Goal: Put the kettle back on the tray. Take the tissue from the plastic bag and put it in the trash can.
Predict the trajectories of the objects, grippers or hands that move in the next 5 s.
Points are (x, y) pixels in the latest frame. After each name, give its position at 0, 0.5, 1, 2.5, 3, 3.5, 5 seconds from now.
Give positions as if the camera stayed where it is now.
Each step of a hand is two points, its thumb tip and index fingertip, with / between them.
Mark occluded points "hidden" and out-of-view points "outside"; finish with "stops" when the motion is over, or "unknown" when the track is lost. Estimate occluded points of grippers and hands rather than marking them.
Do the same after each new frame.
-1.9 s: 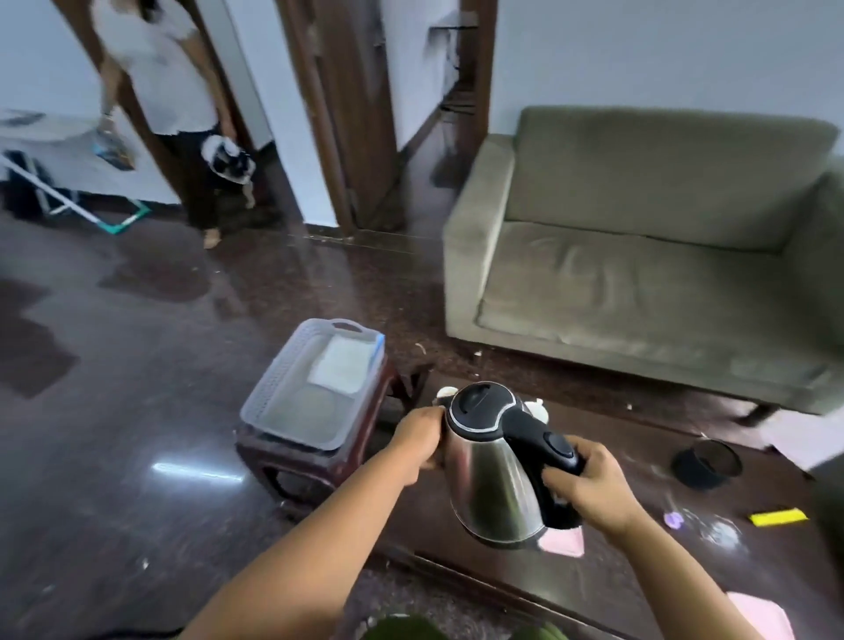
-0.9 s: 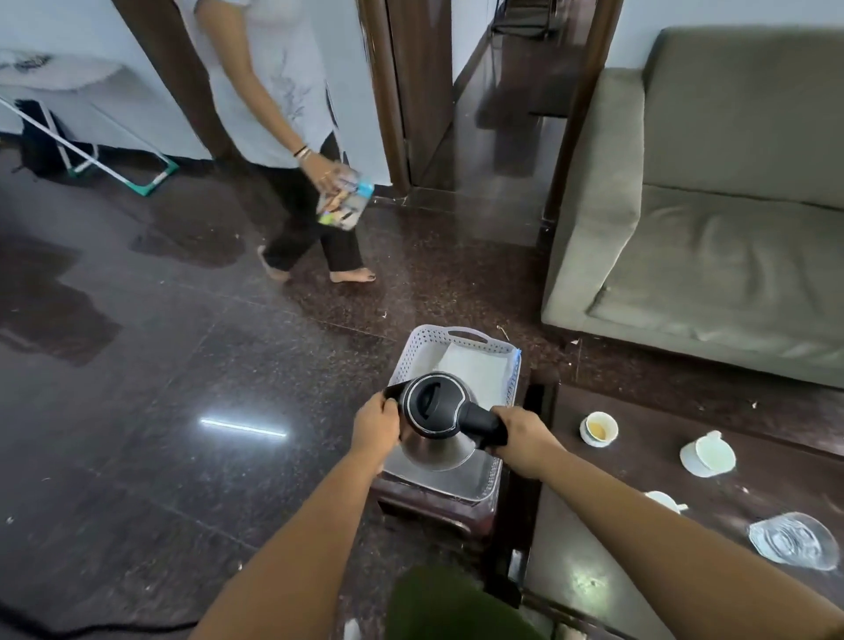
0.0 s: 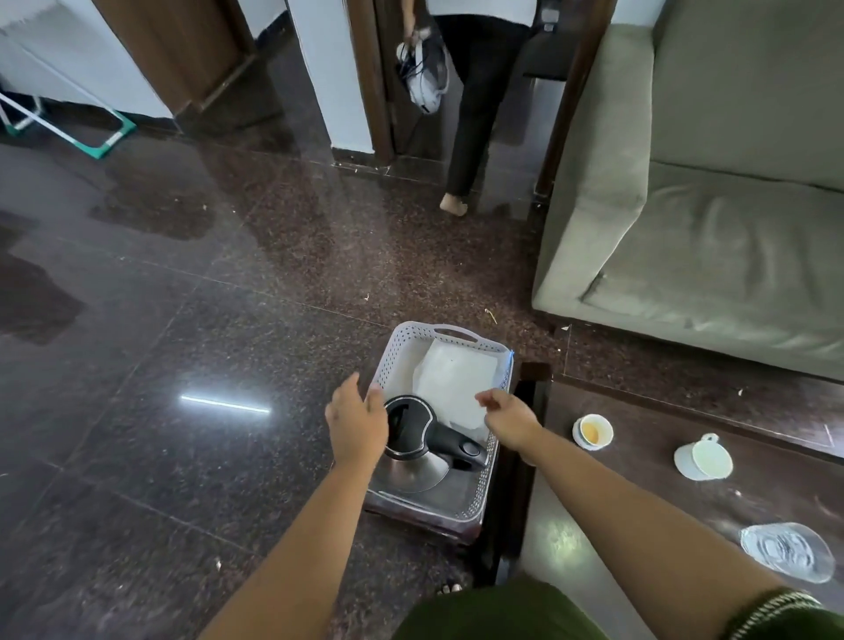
clear zip bag with blue seal: (459, 380) (459, 380) (420, 355) (487, 383) (505, 402) (518, 410) (519, 418)
white tissue: (456, 380) (456, 380) (418, 358) (491, 407) (513, 422) (513, 405) (521, 398)
left hand: (370, 386)/(358, 376) (454, 373)/(448, 351) (469, 362)/(445, 348) (495, 360)/(483, 378) (514, 375)/(510, 386) (494, 394)/(493, 405) (433, 360)/(446, 372)
right hand: (492, 419)/(476, 399) (483, 402)/(478, 390) (484, 376)/(468, 361) (495, 401)/(517, 383) (525, 410)/(537, 384) (572, 396)/(564, 387) (557, 450)/(548, 429)

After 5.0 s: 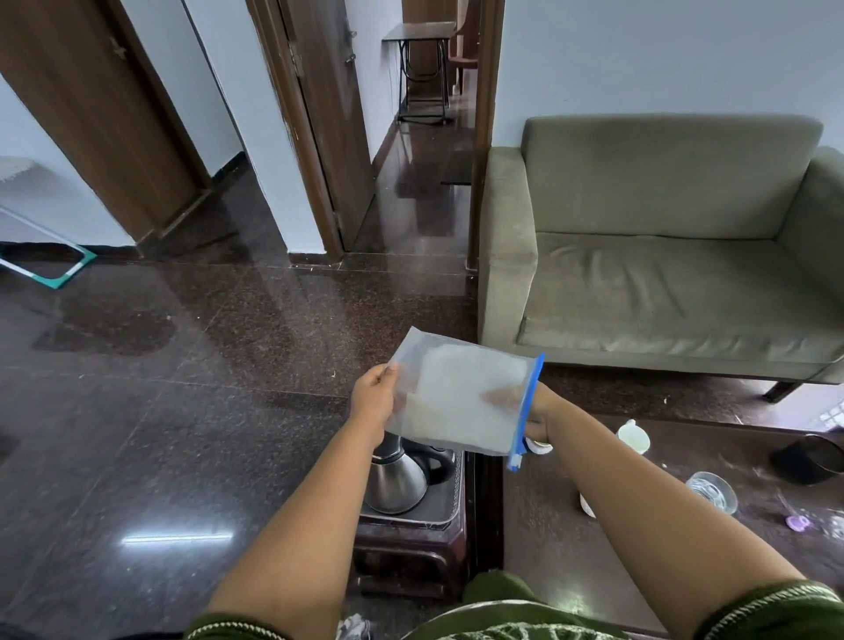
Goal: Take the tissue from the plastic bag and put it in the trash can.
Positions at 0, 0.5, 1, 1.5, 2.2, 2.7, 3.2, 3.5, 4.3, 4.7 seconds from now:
clear zip bag with blue seal: (462, 396) (453, 389) (442, 388) (398, 335) (391, 394) (399, 412) (403, 416) (425, 409) stops
white tissue: (466, 393) (498, 393) (562, 343) (454, 353) (419, 411) (426, 399) (424, 420) (422, 404) (797, 483) outside
left hand: (394, 365)/(405, 372) (395, 369)/(398, 379) (409, 360)/(416, 367) (381, 322)/(391, 328) (371, 412)/(370, 405) (381, 420)/(391, 414) (391, 430)/(384, 392) (388, 404)/(382, 384) (785, 486)/(780, 457) outside
right hand: (487, 406)/(479, 394) (517, 396)/(517, 391) (589, 365)/(568, 350) (464, 348)/(455, 347) (437, 408)/(437, 406) (439, 393)/(443, 389) (430, 410)/(446, 415) (429, 393)/(441, 395) (822, 492)/(822, 492) outside

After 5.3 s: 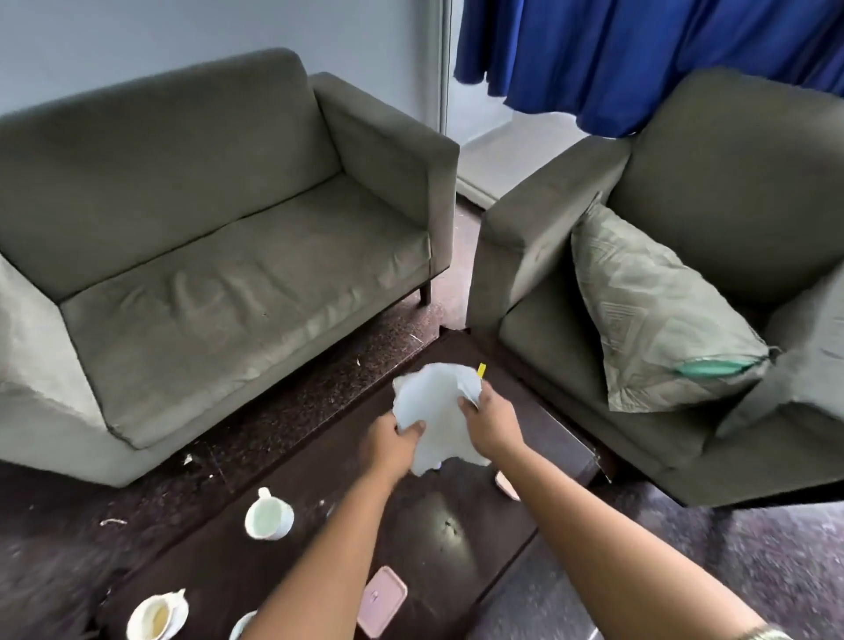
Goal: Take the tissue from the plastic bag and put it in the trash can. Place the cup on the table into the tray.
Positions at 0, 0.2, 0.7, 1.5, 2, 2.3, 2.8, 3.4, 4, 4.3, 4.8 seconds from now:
white tissue: (439, 412) (425, 365) (412, 371) (404, 376) (415, 379) (418, 385) (418, 385) (415, 385) (414, 384) (411, 381) (421, 378)
left hand: (423, 421)/(413, 422) (415, 373)/(408, 376) (401, 375)/(393, 376) (400, 384)/(398, 387) (398, 382)/(390, 362) (397, 384)/(399, 359) (406, 389)/(398, 373) (414, 391)/(387, 370) (416, 394)/(382, 378) (397, 393)/(390, 398) (275, 546)/(266, 548)
right hand: (461, 397)/(465, 384) (446, 350)/(445, 341) (428, 361)/(426, 355) (426, 375)/(420, 359) (425, 369)/(428, 353) (431, 373)/(425, 362) (431, 375)/(425, 359) (427, 386)/(429, 348) (427, 385)/(425, 351) (425, 387)/(418, 357) (296, 516)/(290, 506)

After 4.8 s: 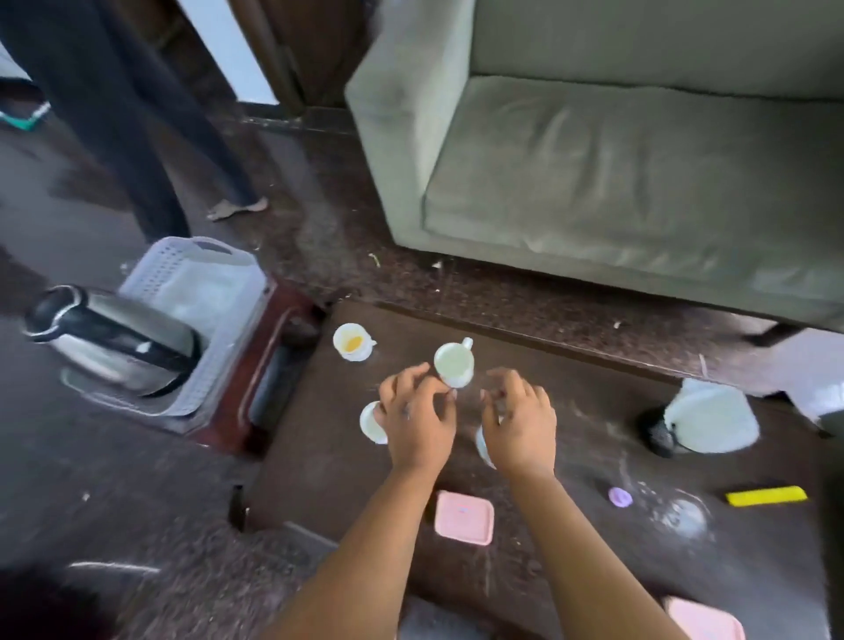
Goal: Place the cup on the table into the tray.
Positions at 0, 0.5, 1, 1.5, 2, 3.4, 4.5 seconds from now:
small white cup with yellow tea: (352, 342) (352, 342) (359, 340) (337, 319) (147, 221) (169, 271) (156, 270)
white mug: (454, 364) (454, 364) (444, 362) (376, 330) (215, 248) (200, 278) (188, 272)
left hand: (452, 397)/(445, 390) (340, 361)/(319, 320) (353, 352)/(360, 324) (341, 330)/(336, 297) (154, 229)/(150, 192) (168, 287)/(176, 250) (115, 210)/(123, 199)
right hand: (486, 396)/(488, 383) (418, 376)/(434, 332) (441, 374)/(445, 351) (355, 335)/(378, 310) (191, 266)/(208, 226) (190, 293)/(195, 257) (228, 265)/(248, 254)

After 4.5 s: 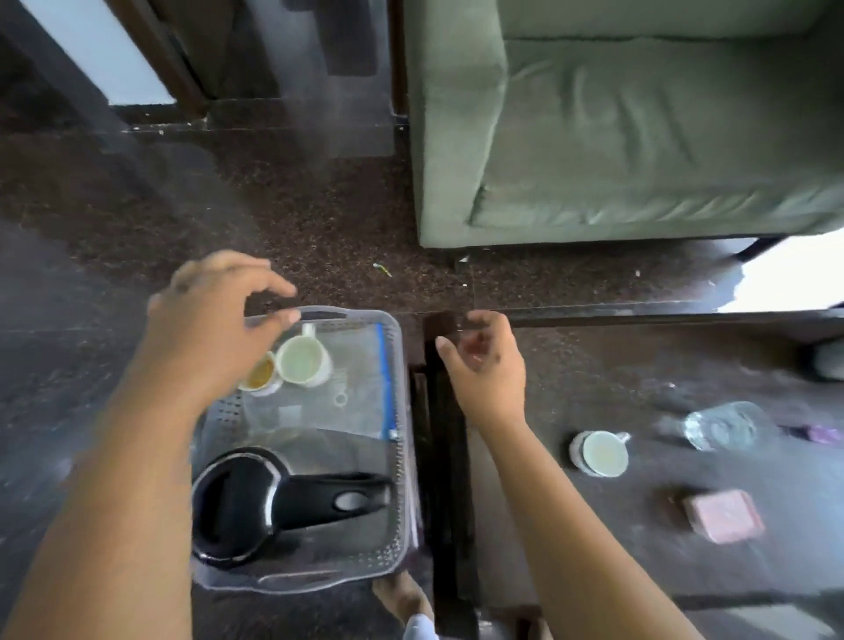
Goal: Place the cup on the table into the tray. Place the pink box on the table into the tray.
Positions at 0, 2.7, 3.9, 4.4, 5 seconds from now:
small pink box: (723, 516) (723, 516) (543, 354) (257, 390) (269, 407)
left hand: (299, 316)/(297, 295) (604, 423)/(598, 432) (534, 346)/(513, 336) (214, 395)/(236, 384) (246, 429)/(261, 411)
right hand: (441, 341)/(465, 319) (632, 439)/(637, 429) (576, 344)/(588, 361) (300, 381)/(304, 400) (295, 410)/(297, 410)

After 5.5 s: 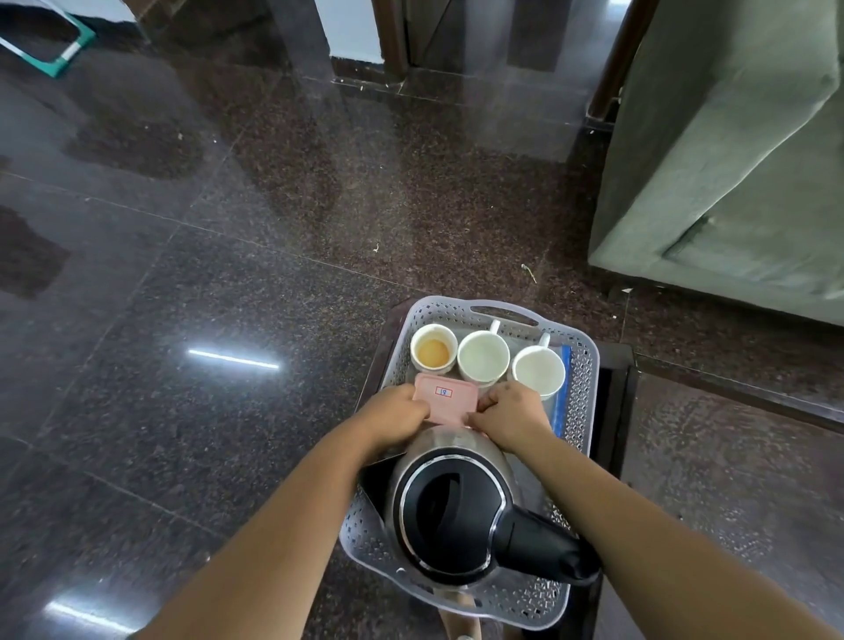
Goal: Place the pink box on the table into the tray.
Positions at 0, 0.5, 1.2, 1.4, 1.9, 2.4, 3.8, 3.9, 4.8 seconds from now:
small pink box: outside outside outside outside outside outside (557, 434) (548, 425) (535, 422)
left hand: (420, 411)/(426, 405) (408, 410)/(415, 414) (460, 335)/(459, 327) outside outside outside (547, 416)/(549, 424) (533, 413)/(537, 417) (522, 444)/(525, 450)
right hand: (461, 414)/(473, 419) (451, 407)/(471, 418) (611, 448)/(604, 445) (811, 534)/(815, 531) outside outside (593, 437)/(594, 414) (581, 434)/(582, 414) (561, 427)/(562, 409)

